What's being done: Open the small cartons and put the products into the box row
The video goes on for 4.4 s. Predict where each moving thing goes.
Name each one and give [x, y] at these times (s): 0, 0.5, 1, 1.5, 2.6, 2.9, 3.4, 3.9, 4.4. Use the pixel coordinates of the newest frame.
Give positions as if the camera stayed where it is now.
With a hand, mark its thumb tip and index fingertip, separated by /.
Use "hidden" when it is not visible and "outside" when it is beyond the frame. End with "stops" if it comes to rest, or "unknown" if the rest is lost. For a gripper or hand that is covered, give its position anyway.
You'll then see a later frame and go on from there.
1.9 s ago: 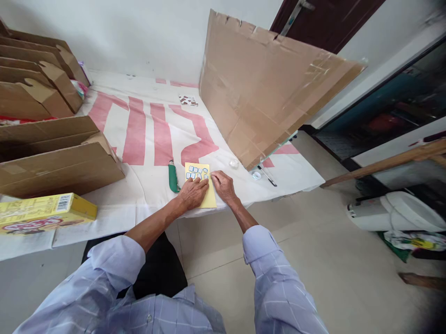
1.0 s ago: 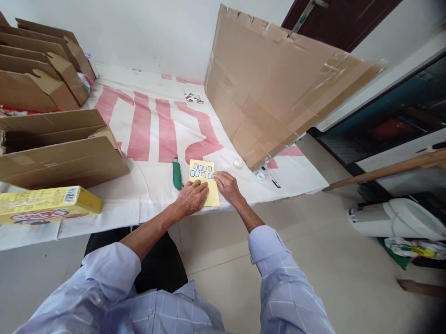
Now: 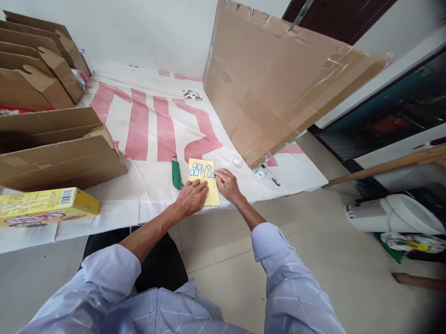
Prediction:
left hand: [205, 196]/[206, 195] [205, 195]/[205, 195] [204, 196]/[201, 198] [194, 200]/[196, 200] [159, 214]/[164, 209] [159, 215]/[163, 211] [158, 216]/[163, 210] [158, 217]/[164, 211] outside
right hand: [216, 176]/[210, 175] [213, 175]/[209, 180] [212, 186]/[207, 178] [213, 192]/[206, 189] [182, 187]/[181, 181] [191, 192]/[193, 186] [171, 185]/[176, 176] [189, 186]/[187, 178] [112, 152]/[103, 127]

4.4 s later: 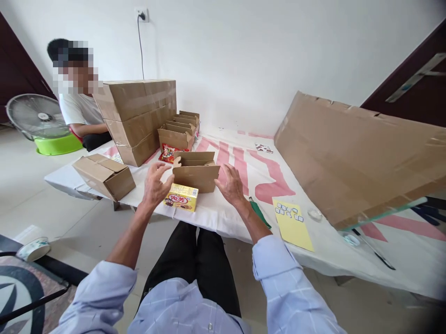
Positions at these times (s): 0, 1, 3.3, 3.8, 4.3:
yellow snack box: [181, 198] [181, 198] [178, 194] [202, 183] [211, 186]
small brown cardboard carton: [196, 173] [195, 174] [153, 125] [166, 151] hidden
left hand: [172, 174]/[172, 168] [177, 173]/[182, 165] [145, 139]/[125, 127] [152, 161]/[134, 152] unknown
right hand: [216, 179]/[218, 164] [212, 190]/[204, 188] [183, 208]/[188, 200] [205, 191]/[208, 188] [215, 195]/[219, 193]

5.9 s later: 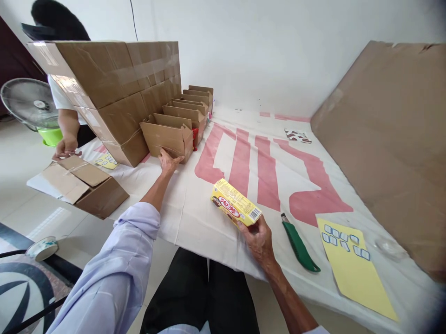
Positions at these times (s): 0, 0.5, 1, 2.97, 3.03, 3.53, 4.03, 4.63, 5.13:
green utility knife: [299, 246] [299, 246] [299, 246] [299, 246] [299, 246] [299, 246] [299, 246] [289, 230] [290, 229]
yellow snack box: [235, 204] [235, 204] [237, 205] [174, 147] stops
small brown cardboard carton: [168, 138] [174, 132] [172, 129] stops
small brown cardboard carton: [85, 186] [85, 186] [85, 186] [85, 186] [85, 186] [85, 186] [94, 184] [175, 201] [187, 208]
left hand: [182, 158]/[163, 149] [187, 151]/[169, 143] [224, 202]/[232, 184] [180, 155]/[177, 156] [181, 156]/[177, 157] [163, 181]/[161, 177] [62, 164]/[57, 166] [141, 205]/[137, 202] [153, 215]/[150, 214]
right hand: [238, 220]/[243, 212] [237, 220]/[242, 213] [236, 220]/[244, 217] [239, 219]/[242, 210] [239, 218]/[242, 210] [237, 218]/[239, 211] [236, 219]/[238, 211] [279, 226]/[281, 221] [290, 231]/[289, 225]

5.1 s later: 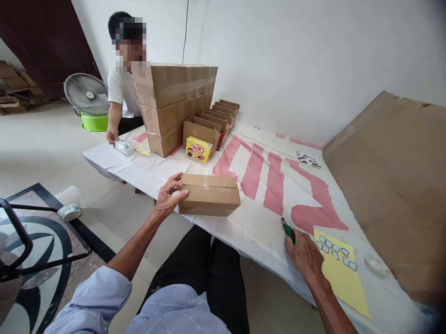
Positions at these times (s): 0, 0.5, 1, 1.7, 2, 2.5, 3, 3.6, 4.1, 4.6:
green utility knife: [290, 234] [250, 198] [223, 188] [230, 187] [271, 194] hidden hidden hidden hidden hidden
left hand: [188, 191]/[183, 192] [194, 196]/[190, 191] [194, 196]/[190, 190] [192, 196]/[189, 191] [194, 197]/[191, 190] [196, 196]/[192, 194] [195, 195]/[193, 193] [195, 195]/[192, 197] [195, 196]/[193, 196] [194, 199]/[193, 198]
right hand: [290, 235]/[290, 232] [250, 200]/[243, 195] [224, 190]/[215, 189] [230, 183]/[231, 190] [267, 197]/[261, 192] [244, 195]/[241, 186] [218, 190]/[215, 188] [219, 189]/[216, 184] [213, 186]/[211, 186] [216, 182]/[215, 188]

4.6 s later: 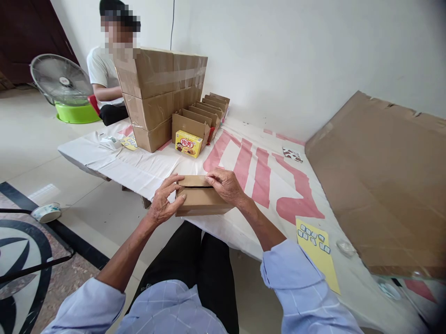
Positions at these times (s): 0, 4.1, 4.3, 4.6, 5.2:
right hand: [206, 177]/[205, 182] [344, 250]/[344, 251] [343, 248]/[340, 247] [342, 247]/[335, 243] [282, 201]/[279, 193]

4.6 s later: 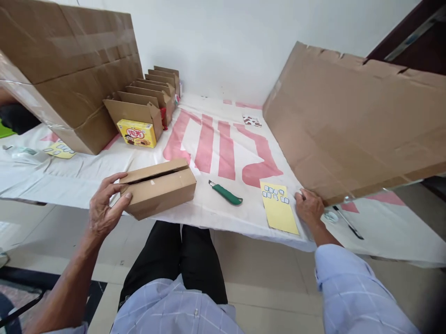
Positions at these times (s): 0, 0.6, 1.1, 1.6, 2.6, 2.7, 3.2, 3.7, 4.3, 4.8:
small brown cardboard carton: [157, 187] [159, 184] [156, 183] [156, 183] [164, 192] [164, 193] [159, 187] [164, 186] [167, 186] [169, 186]
white snack packet: hidden hidden hidden hidden [144, 201] [144, 201] [144, 201] [131, 202] [146, 194] [156, 188]
left hand: [131, 191]/[128, 192] [138, 193]/[128, 164] [123, 182]/[130, 165] [130, 180]/[131, 164] [123, 204]/[119, 172] [119, 206]/[116, 173] [122, 207]/[121, 167] [146, 213]/[129, 169] [149, 214]/[134, 169] [149, 211]/[134, 167]
right hand: [298, 193]/[293, 191] [240, 169]/[238, 161] [175, 190]/[168, 172] [178, 188]/[177, 186] [192, 192]/[199, 189] [191, 192]/[198, 189] [175, 191]/[180, 187] [149, 199]/[159, 193] [151, 187]/[156, 185] [173, 180]/[176, 182]

